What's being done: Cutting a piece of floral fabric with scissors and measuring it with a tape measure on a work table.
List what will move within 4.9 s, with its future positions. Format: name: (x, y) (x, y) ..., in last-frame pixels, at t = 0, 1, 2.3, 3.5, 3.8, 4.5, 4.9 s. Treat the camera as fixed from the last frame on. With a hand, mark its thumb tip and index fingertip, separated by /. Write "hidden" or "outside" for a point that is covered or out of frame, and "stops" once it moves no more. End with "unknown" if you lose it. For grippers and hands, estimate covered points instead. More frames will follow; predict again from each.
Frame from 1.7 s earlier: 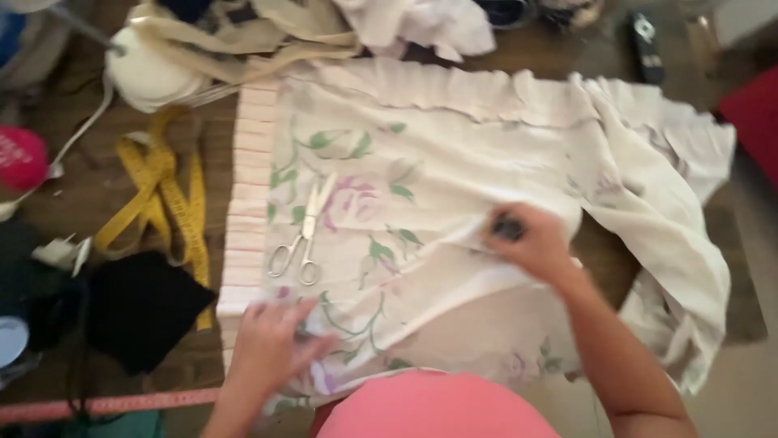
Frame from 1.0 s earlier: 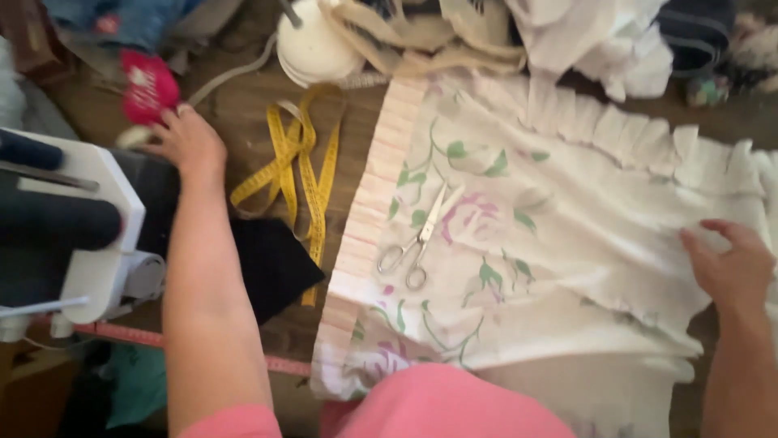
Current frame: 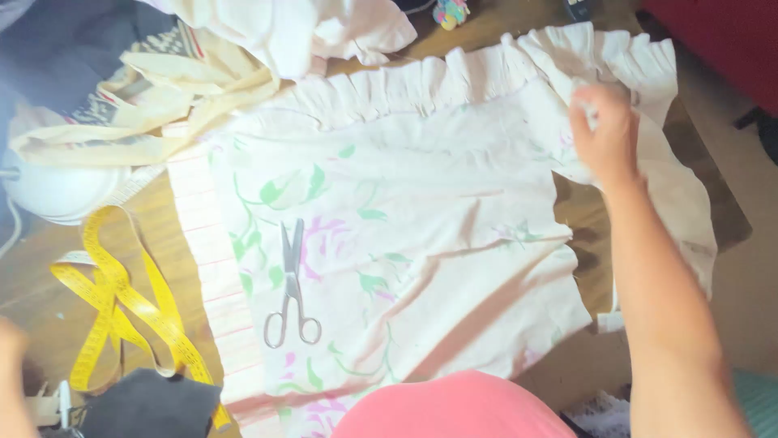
metal scissors: (292, 287) (292, 287) (233, 373) (519, 289) (520, 288) (563, 268) (530, 231)
white floral fabric with ruffled edge: (395, 237) (379, 245) (367, 274) (380, 274) (380, 274) (378, 270) (380, 267)
right hand: (568, 110)/(568, 102) (512, 217)/(527, 184) (437, 361)/(430, 347) (511, 328)/(506, 311) (535, 327)/(513, 306) (569, 299)/(567, 295) (532, 252)/(532, 260)

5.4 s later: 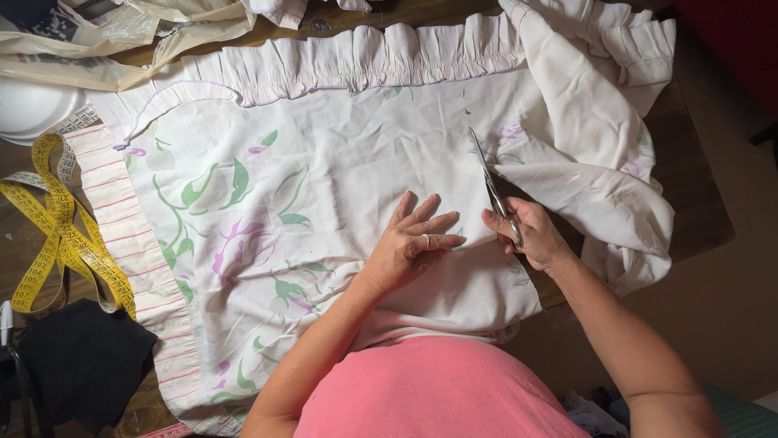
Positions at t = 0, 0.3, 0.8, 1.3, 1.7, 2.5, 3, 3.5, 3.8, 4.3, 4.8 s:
metal scissors: (491, 189) (491, 190) (490, 175) (488, 170) (481, 150) (481, 143) (479, 136) (475, 114) (474, 110) stops
left hand: (450, 249)/(462, 240) (452, 249)/(462, 241) (452, 251)/(463, 243) (453, 252)/(463, 244) (454, 253)/(463, 247) (453, 256)/(463, 248) (453, 255)/(463, 248) (453, 255)/(462, 249) (453, 256)/(462, 250) (439, 204)/(434, 182) (356, 101)/(300, 57)
right hand: (483, 210)/(494, 223) (479, 212)/(493, 227) (483, 189)/(489, 208) (474, 187)/(488, 202) (473, 161)/(483, 185) (473, 155)/(484, 177) (470, 147)/(484, 168) (465, 123)/(477, 146) (466, 117)/(474, 143) (464, 107)/(472, 134) (462, 116)/(477, 138)

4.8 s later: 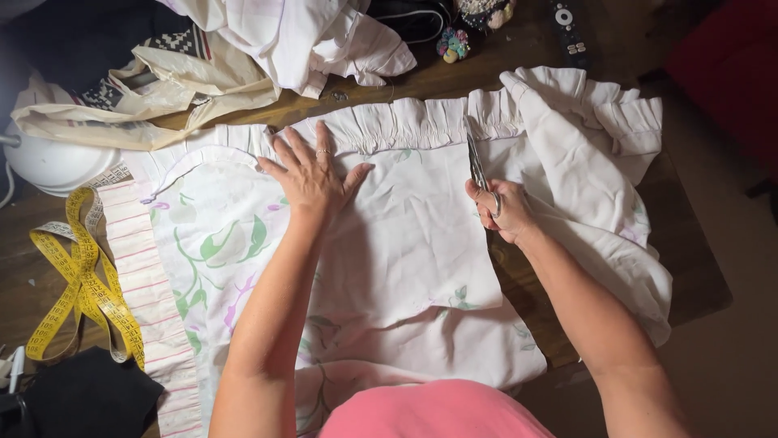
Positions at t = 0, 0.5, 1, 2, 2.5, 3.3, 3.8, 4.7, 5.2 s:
metal scissors: (477, 168) (471, 137) (469, 141) (469, 128) (529, 254) (511, 249) (488, 222) (509, 248) (509, 248)
white floral fabric with ruffled edge: (346, 274) (348, 272) (348, 269) (345, 266) (346, 269) (314, 263) (305, 276) (293, 266) (298, 244)
left hand: (369, 164)/(319, 123) (369, 166)/(319, 128) (369, 166)/(314, 128) (356, 170)/(301, 131) (380, 364)/(342, 299) (330, 271)/(309, 208) (349, 436)/(340, 437) (443, 273)/(413, 202) (444, 270)/(413, 201)
right hand: (468, 178)/(482, 197) (466, 140)/(469, 171) (459, 146)/(469, 170) (457, 133)/(471, 153) (524, 298)/(528, 280) (522, 286)/(528, 266) (495, 237)/(494, 228) (502, 61)/(513, 62) outside

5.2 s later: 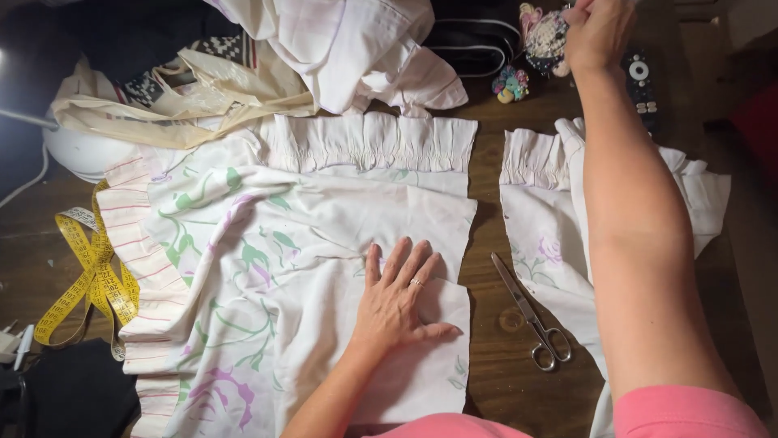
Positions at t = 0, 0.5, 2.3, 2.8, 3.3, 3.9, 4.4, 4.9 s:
white floral fabric with ruffled edge: (310, 280) (303, 298) (299, 352) (333, 365) (370, 381) (285, 357) (297, 402) (349, 306)
left hand: (457, 334)/(437, 255) (401, 275)/(377, 202) (411, 428)/(417, 416) outside outside outside (41, 348)/outside (209, 262)/(153, 221)

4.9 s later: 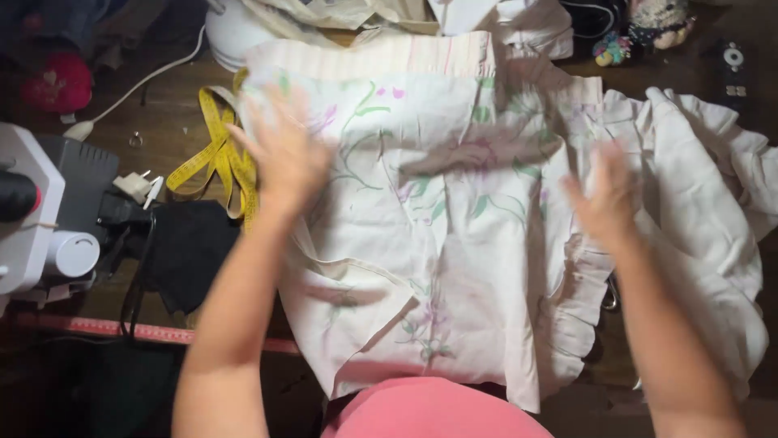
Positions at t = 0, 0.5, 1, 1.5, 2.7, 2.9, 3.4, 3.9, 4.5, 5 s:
white floral fabric with ruffled edge: (438, 213) (440, 215) (436, 218) (428, 214) (455, 216) (454, 220) (465, 221) (467, 220) (431, 216) (437, 213)
yellow tape measure: (219, 152) (219, 152) (219, 152) (219, 152) (219, 152) (219, 152) (219, 152) (219, 152) (219, 152) (206, 121)
left hand: (329, 147)/(296, 99) (313, 82)/(288, 42) (299, 56)/(271, 30) (281, 262)/(285, 245) (347, 163)/(346, 150) (354, 167)/(353, 155) (360, 181)/(362, 181) (343, 186)/(346, 183) (247, 191)/(236, 193) (250, 163)/(225, 144)
right hand: (566, 180)/(601, 145) (501, 196)/(529, 161) (471, 195)/(502, 154) (487, 188)/(521, 151) (364, 153)/(362, 153) (364, 158)/(363, 158) (370, 184)/(365, 184) (369, 189)/(363, 188) (284, 82)/(283, 84) (343, 194)/(369, 151)

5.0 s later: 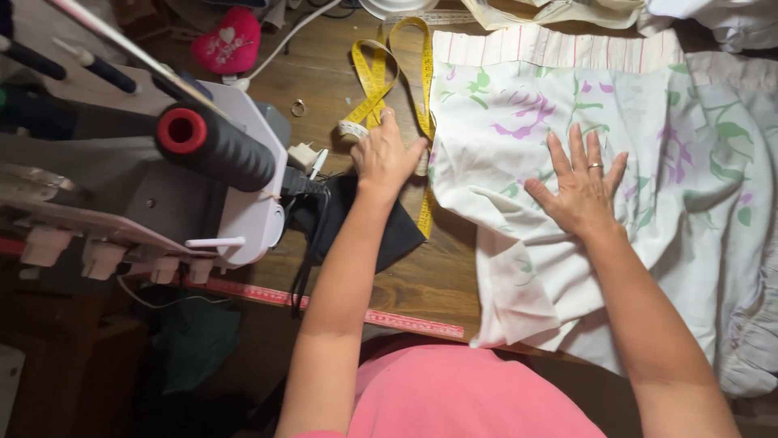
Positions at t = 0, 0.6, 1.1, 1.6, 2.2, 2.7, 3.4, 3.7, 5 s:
white floral fabric with ruffled edge: (602, 207) (607, 197) (599, 210) (599, 210) (599, 210) (599, 210) (599, 210) (599, 210) (670, 192)
yellow tape measure: (383, 91) (387, 88) (445, 202) (451, 235) (457, 285) (437, 251) (440, 215) (435, 225) (536, 230)
left hand: (419, 139)/(392, 116) (392, 98)/(383, 85) (507, 279)/(491, 256) (484, 308)/(449, 288) (476, 283)/(494, 209) (497, 155)/(489, 149) (466, 47)/(453, 26) (466, 52)/(461, 44) (520, 110)/(472, 77)
right hand: (524, 181)/(550, 137) (498, 289)/(495, 282) (535, 267)/(480, 241) (540, 309)/(542, 277) outside (472, 269)/(502, 250) (444, 280)/(438, 277) (435, 296)/(433, 298) outside

